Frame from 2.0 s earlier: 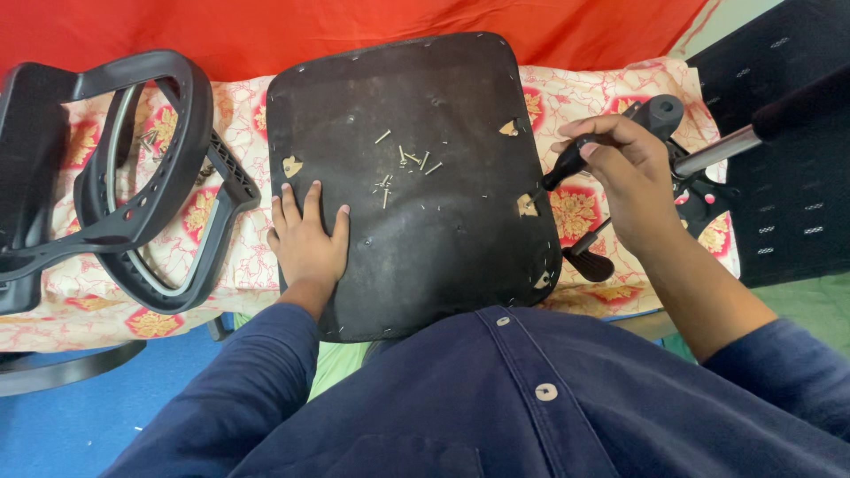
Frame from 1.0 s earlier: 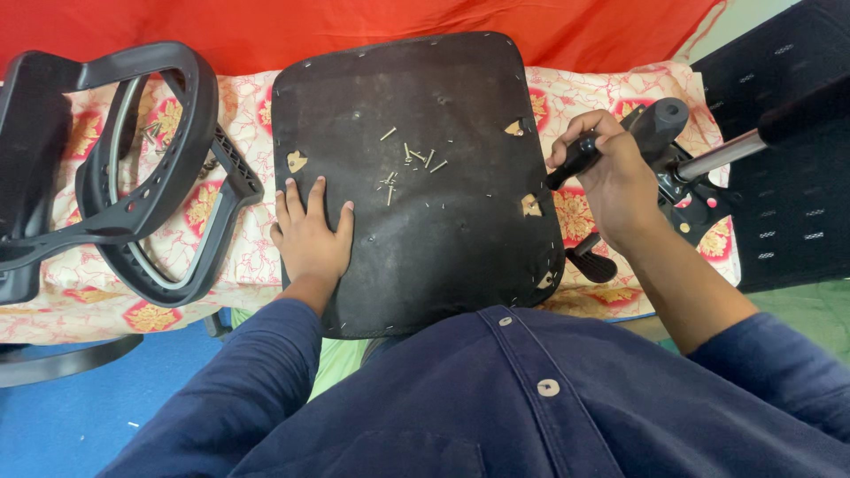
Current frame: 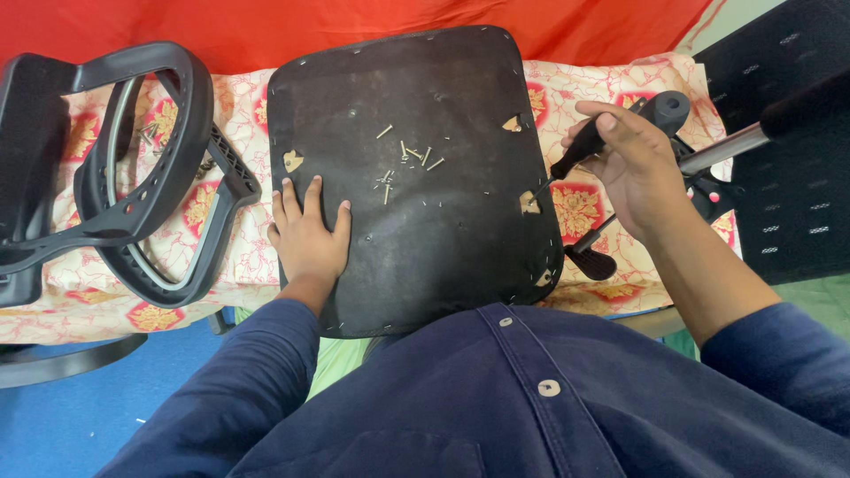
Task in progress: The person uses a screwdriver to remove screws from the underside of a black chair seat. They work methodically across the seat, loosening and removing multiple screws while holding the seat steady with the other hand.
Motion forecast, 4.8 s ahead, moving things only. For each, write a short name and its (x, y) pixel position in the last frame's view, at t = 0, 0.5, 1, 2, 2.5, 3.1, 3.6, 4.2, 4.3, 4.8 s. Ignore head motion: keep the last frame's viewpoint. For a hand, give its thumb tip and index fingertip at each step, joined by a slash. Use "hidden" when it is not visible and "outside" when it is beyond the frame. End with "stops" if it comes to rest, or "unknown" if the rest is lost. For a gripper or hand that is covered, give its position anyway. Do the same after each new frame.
black-handled screwdriver: (572, 158) (582, 161) (583, 163) (577, 168) (569, 167) (563, 167) (560, 166) (555, 169) (556, 168) (564, 168)
right hand: (610, 120)/(587, 113) (635, 123)/(608, 122) (639, 128)/(611, 116) (625, 130)/(598, 136) (598, 120)/(590, 133) (578, 134)/(588, 130) (578, 132)/(568, 136) (576, 141)/(580, 134) (578, 140)/(577, 136) (594, 137)/(576, 136)

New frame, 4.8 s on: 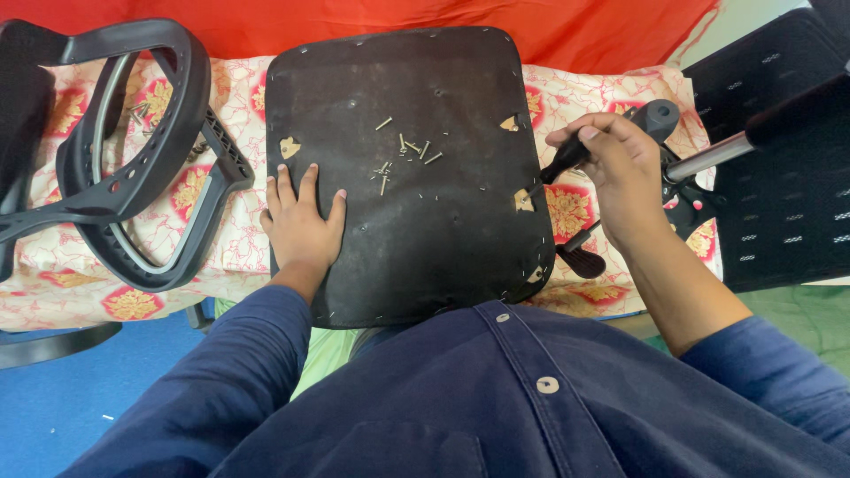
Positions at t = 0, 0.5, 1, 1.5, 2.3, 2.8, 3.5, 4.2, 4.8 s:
right hand: (593, 132)/(575, 131) (605, 138)/(582, 132) (608, 137)/(585, 128) (597, 136)/(582, 148) (571, 127)/(581, 127) (558, 136)/(561, 136) (600, 118)/(591, 123) (601, 103)/(581, 110) (561, 111)/(556, 129)

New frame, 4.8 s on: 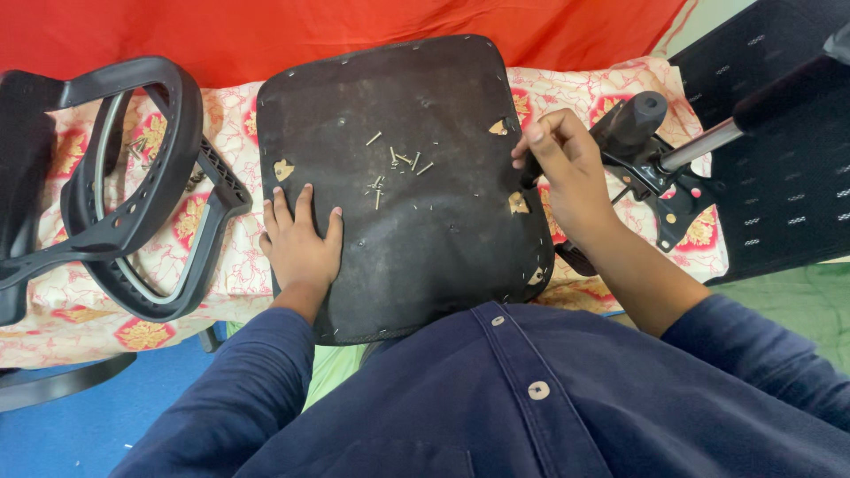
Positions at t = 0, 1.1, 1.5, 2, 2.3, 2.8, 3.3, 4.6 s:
black-handled screwdriver: (530, 171) (543, 172) (555, 168) (570, 163) (562, 170) (564, 165) (574, 169) (575, 169)
left hand: (338, 213)/(305, 185) (341, 212)/(308, 185) (341, 208)/(308, 181) (342, 207)/(310, 179) (350, 209)/(318, 180) (352, 212)/(319, 182) stops
right hand: (537, 127)/(534, 143) (545, 138)/(546, 152) (572, 137)/(568, 143) (586, 139)/(571, 141) (567, 144)/(580, 152) (561, 158)/(590, 134) (572, 165)/(592, 143) (579, 146)/(598, 132)

